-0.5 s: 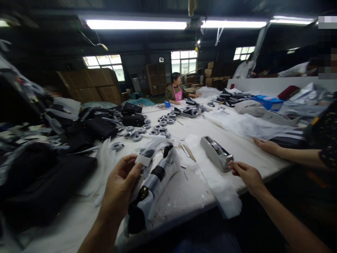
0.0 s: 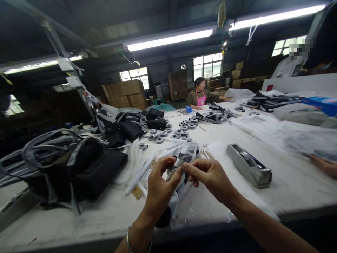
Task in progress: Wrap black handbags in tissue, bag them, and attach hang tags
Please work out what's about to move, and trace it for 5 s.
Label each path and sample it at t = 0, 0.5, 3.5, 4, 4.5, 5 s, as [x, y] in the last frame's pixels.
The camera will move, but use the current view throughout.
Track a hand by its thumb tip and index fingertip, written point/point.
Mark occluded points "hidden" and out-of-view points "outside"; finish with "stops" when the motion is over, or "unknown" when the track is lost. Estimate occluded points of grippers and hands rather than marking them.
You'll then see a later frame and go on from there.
black handbag with wrapped straps: [176, 188] [176, 188] [186, 186] [197, 193] [194, 189] [196, 191]
right hand: [183, 166]/[186, 177] [179, 167]/[187, 178] [198, 167]/[196, 155] [202, 169]/[197, 164] unknown

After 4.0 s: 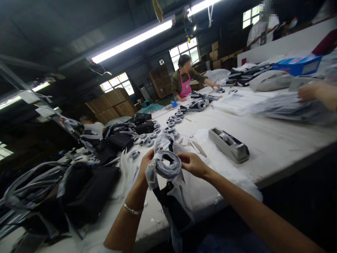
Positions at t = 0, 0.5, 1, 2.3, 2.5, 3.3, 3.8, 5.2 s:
black handbag with wrapped straps: [170, 190] [170, 186] [173, 188] [166, 173] stops
brown hang tag with string: hidden hidden [192, 185] [180, 186] [176, 189] [162, 188] [164, 188] [174, 202]
left hand: [164, 153]/[164, 151] [165, 172]/[164, 175] [161, 178]/[164, 179] [151, 187]/[150, 183] [147, 188]/[147, 182] [152, 191]/[143, 178] [152, 197]/[145, 180] [157, 202]/[158, 187]

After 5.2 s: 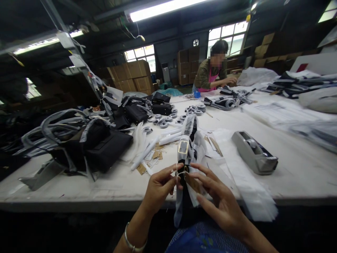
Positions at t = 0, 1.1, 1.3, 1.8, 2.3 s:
black handbag with wrapped straps: [190, 158] [190, 158] [190, 158] [190, 169] [189, 165]
brown hang tag with string: [194, 183] [179, 175] [180, 175] [187, 185] [194, 194]
left hand: [180, 177]/[181, 165] [178, 178]/[177, 168] [179, 178]/[179, 167] [176, 199]/[174, 191] [196, 214]/[204, 210]
right hand: [199, 195]/[192, 176] [184, 172]/[182, 170] [189, 173]/[178, 170] [192, 163]/[180, 163] [192, 164]/[178, 165]

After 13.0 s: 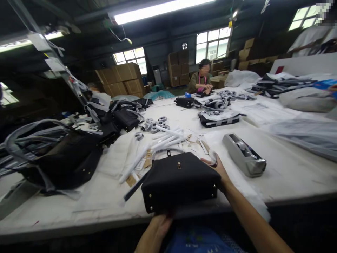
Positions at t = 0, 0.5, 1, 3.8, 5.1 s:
black handbag with gold clasp: [180, 181] [177, 183] [174, 184] [170, 183] [172, 193]
white tissue sheet: hidden hidden hidden [95, 136] [171, 188]
right hand: [204, 160]/[215, 152] [213, 178]/[208, 164] [198, 197]/[180, 192] [115, 131]/[119, 130] [178, 206]/[169, 193]

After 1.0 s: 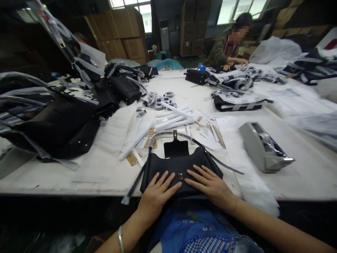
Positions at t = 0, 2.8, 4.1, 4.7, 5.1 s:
black handbag with gold clasp: [181, 171] [174, 167] [179, 182] stops
white tissue sheet: hidden [84, 104] [175, 174] [177, 173] [176, 171]
left hand: [165, 189]/[181, 183] [179, 189]/[182, 182] [174, 220]/[182, 211] [176, 189]/[180, 177] [177, 191]/[180, 179]
right hand: [203, 186]/[186, 180] [111, 100]/[117, 100] [181, 192]/[173, 178] [189, 182]/[181, 174] [189, 184]/[180, 178]

